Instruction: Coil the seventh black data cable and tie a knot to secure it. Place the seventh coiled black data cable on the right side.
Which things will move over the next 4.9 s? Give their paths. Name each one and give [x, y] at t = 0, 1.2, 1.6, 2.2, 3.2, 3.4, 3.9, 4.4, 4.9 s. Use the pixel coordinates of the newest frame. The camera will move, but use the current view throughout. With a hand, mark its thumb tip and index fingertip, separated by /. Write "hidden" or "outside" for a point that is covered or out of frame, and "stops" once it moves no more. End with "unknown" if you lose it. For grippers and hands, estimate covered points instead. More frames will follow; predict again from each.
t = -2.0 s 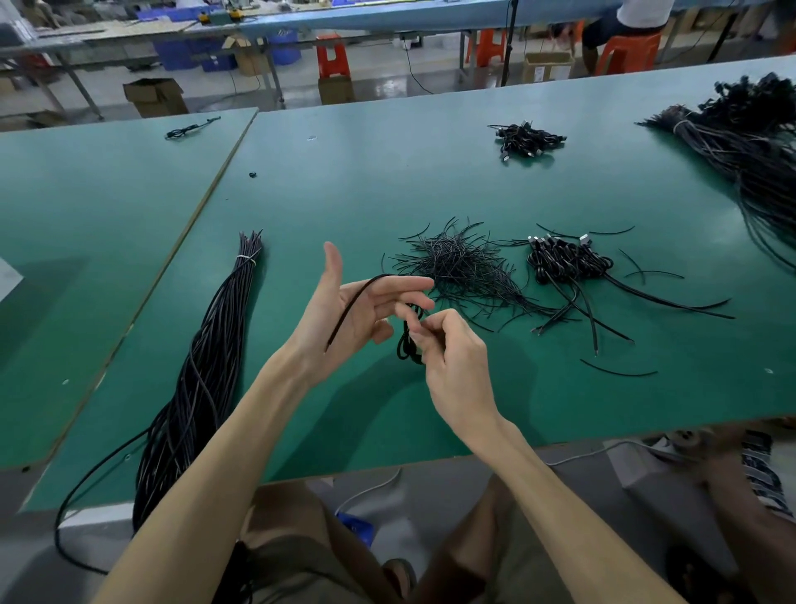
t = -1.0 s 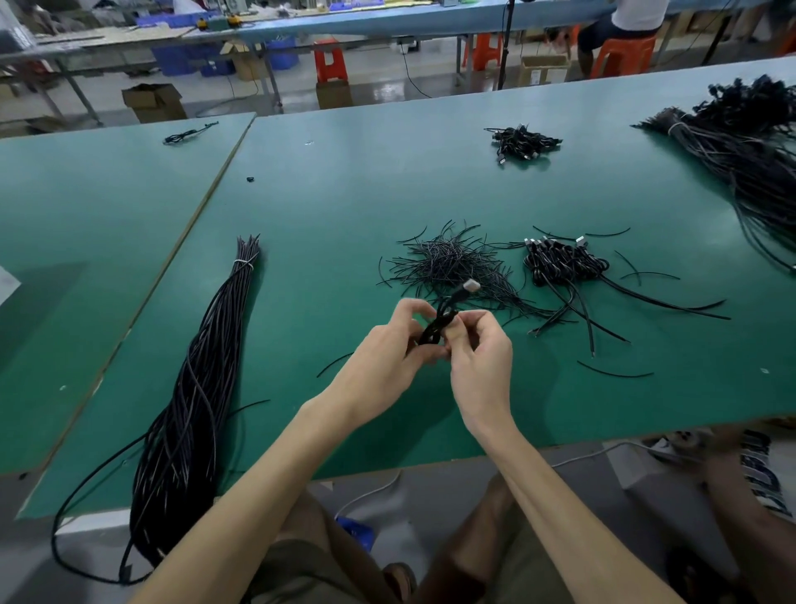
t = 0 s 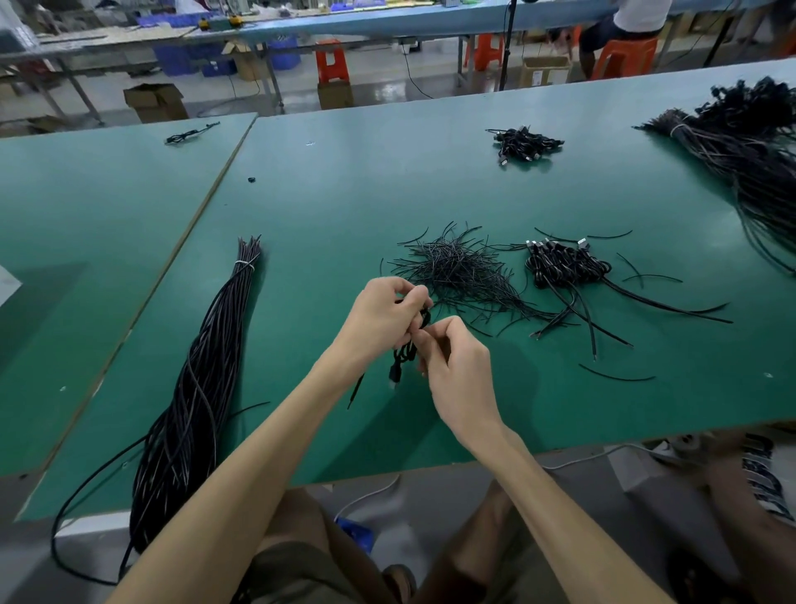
black USB data cable: [408, 342] [409, 339] [406, 342] [405, 346] [421, 320] [421, 326] [419, 353] [456, 230] [529, 265]
left hand: [420, 288]/[425, 307] [417, 332]/[419, 338] [408, 334]/[412, 350] [409, 329]/[425, 343] [349, 321]/[364, 317] [349, 331]/[361, 322] [422, 352]/[415, 362] [457, 228]/[462, 243] [532, 263]/[529, 271]
right hand: [422, 331]/[423, 348] [417, 327]/[421, 339] [406, 337]/[426, 336] [398, 333]/[413, 326] [443, 334]/[434, 320] [447, 328]/[435, 326] [458, 308]/[442, 325] [443, 318]/[429, 322] [435, 340]/[445, 353]

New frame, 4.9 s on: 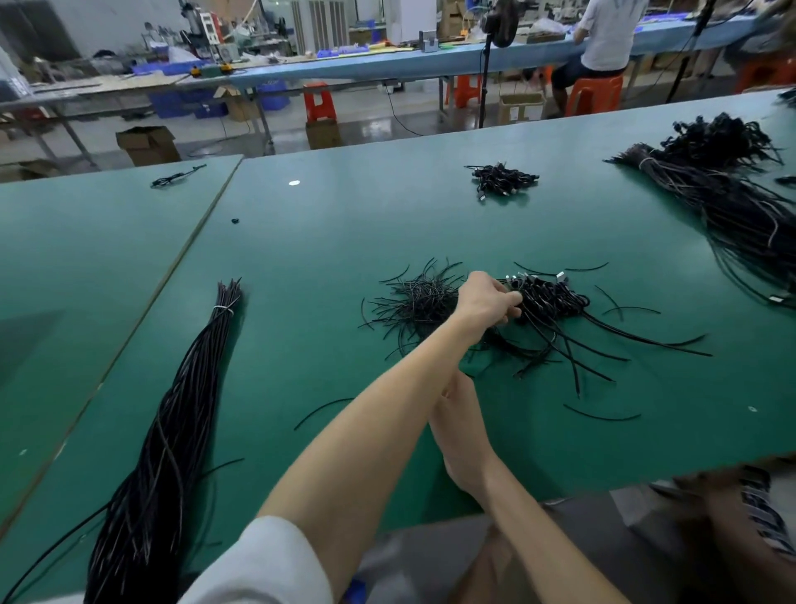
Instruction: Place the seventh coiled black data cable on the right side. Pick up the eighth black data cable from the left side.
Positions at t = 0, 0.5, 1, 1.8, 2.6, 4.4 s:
black USB data cable: hidden hidden hidden [222, 329] [229, 376] [285, 378]
left hand: [511, 299]/[509, 306] [521, 311]/[527, 299] [279, 328]/[276, 325] [189, 358]/[196, 349] [227, 372]/[204, 364] [302, 383]/[288, 400]
right hand: [415, 384]/[425, 398] [416, 387]/[404, 384] [414, 365]/[400, 372] [413, 376]/[401, 377] [371, 405]/[366, 411] [308, 330]/[277, 372]

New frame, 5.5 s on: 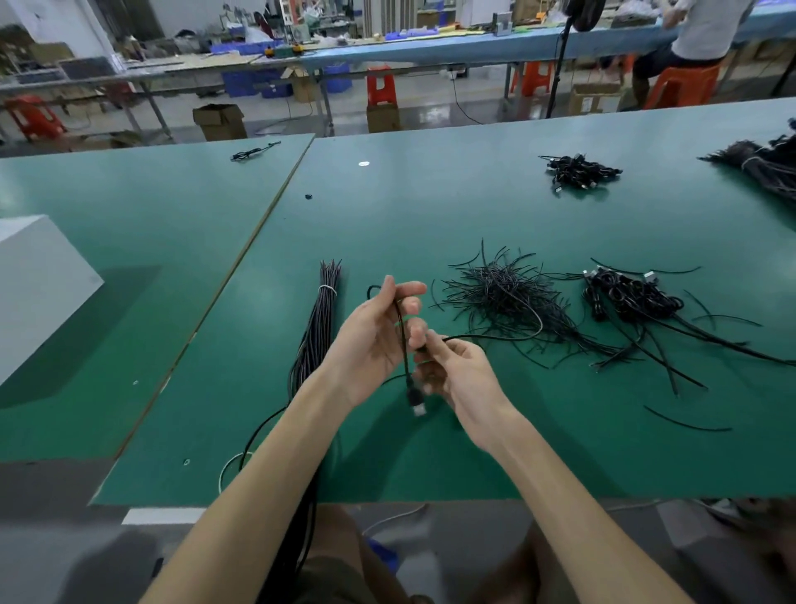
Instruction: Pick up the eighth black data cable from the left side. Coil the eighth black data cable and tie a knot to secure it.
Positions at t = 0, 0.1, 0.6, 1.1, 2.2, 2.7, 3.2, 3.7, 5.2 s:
black USB data cable: [417, 346] [426, 359] [453, 375] [439, 406] [453, 380] [457, 399] [481, 417] [439, 370] [398, 376]
left hand: [393, 279]/[428, 294] [387, 284]/[424, 304] [405, 335]/[406, 362] [419, 354]/[433, 371] [349, 297]/[350, 305] [350, 295]/[370, 293] [376, 301]/[405, 301] [398, 309]/[412, 345] [359, 306]/[361, 332]
right hand: [428, 331]/[416, 352] [449, 326]/[432, 359] [517, 321]/[492, 345] [489, 320]/[464, 314] [491, 326]/[477, 323] [501, 348]/[570, 313] [402, 383]/[394, 370] [448, 368]/[457, 392] [417, 374]/[439, 406]

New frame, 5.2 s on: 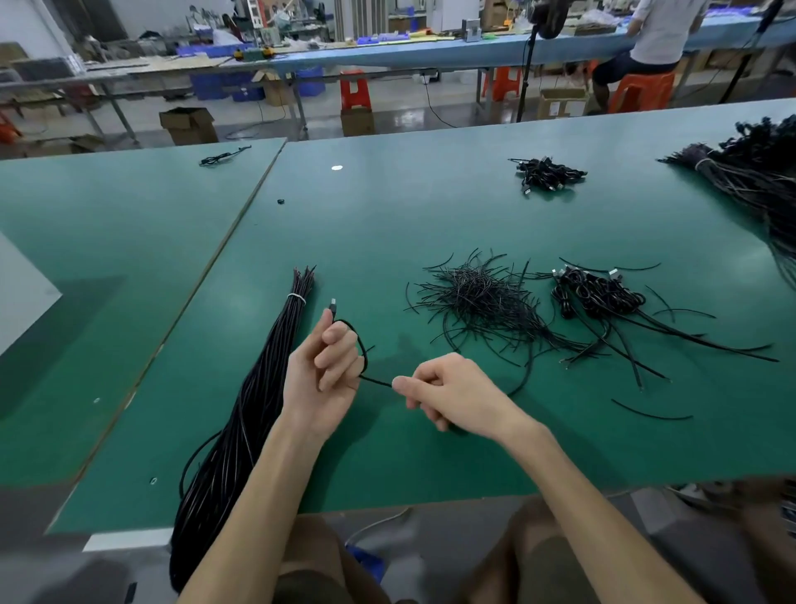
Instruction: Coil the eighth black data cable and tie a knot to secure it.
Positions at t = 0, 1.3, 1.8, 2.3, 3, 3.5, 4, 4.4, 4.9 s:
black USB data cable: [376, 381] [381, 377] [380, 352] [364, 359] [379, 357] [390, 357] [392, 364] stops
left hand: [334, 312]/[336, 339] [361, 325]/[363, 368] [371, 337]/[402, 350] [346, 328]/[387, 334] [357, 332]/[392, 353] [378, 339]/[389, 378] [379, 347]/[393, 381] [387, 349]/[400, 371] [392, 372]/[397, 374]
right hand: [394, 379]/[417, 409] [425, 369]/[428, 393] [398, 346]/[401, 338] [371, 375]/[381, 363] [386, 376]/[387, 361] [405, 373]/[401, 338] [404, 382]/[404, 342] [412, 376]/[412, 337] [409, 380]/[410, 339]

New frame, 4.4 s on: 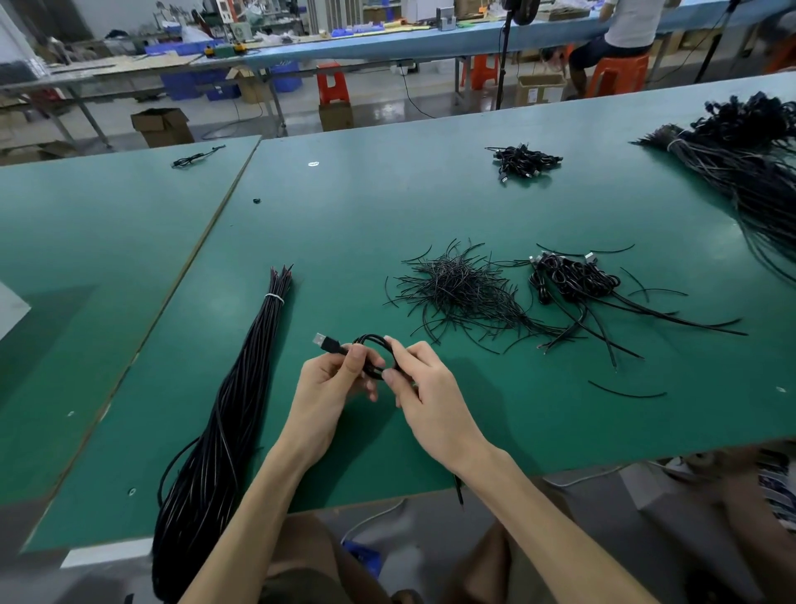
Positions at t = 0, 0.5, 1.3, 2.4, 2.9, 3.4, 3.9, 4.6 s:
black USB data cable: [371, 355] [370, 359] [371, 362] [389, 368] [401, 357] [412, 355] stops
left hand: [363, 342]/[378, 364] [370, 366]/[375, 367] [386, 372]/[376, 348] [390, 376]/[388, 369] [407, 363]/[402, 362] [386, 360]/[408, 357] [410, 358]/[408, 359] [399, 357]/[393, 368]
right hand: [391, 368]/[390, 330] [389, 372]/[388, 332] [389, 374]/[379, 370] [400, 371]/[387, 370] [420, 355]/[408, 344] [421, 350]/[414, 327] [423, 348]/[415, 331] [479, 336]/[490, 338]

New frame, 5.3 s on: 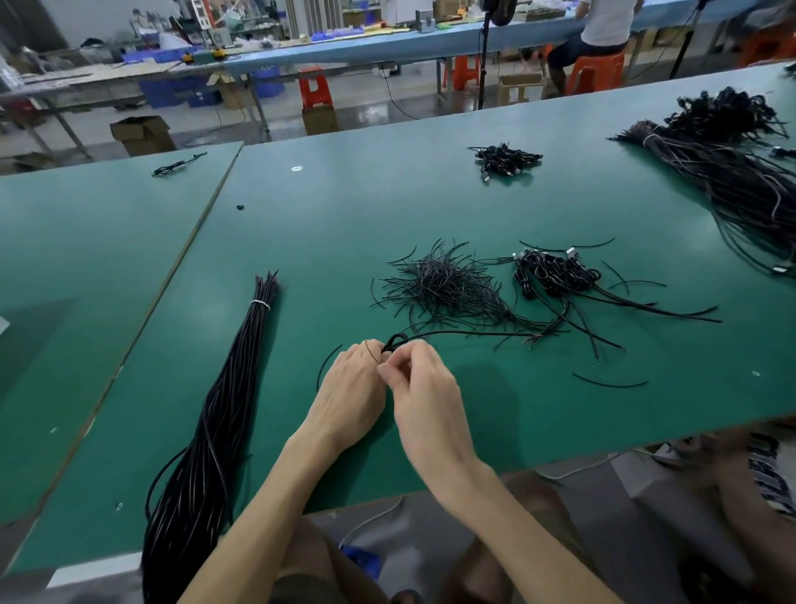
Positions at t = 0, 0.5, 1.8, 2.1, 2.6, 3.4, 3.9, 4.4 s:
thin black twist tie: [373, 356] [390, 348] stops
left hand: [378, 364]/[378, 377] [388, 350]/[385, 375] [382, 344]/[378, 374] [383, 341]/[382, 374] [378, 343]/[383, 352] [394, 357]/[392, 341] [389, 358]/[392, 341] [380, 351]/[392, 344]
right hand: [382, 361]/[389, 366] [395, 347]/[401, 323] [386, 351]/[398, 360] [395, 355]/[402, 364] [391, 349]/[392, 364] [402, 345]/[407, 362] [397, 356]/[400, 362] [397, 361]/[397, 363]

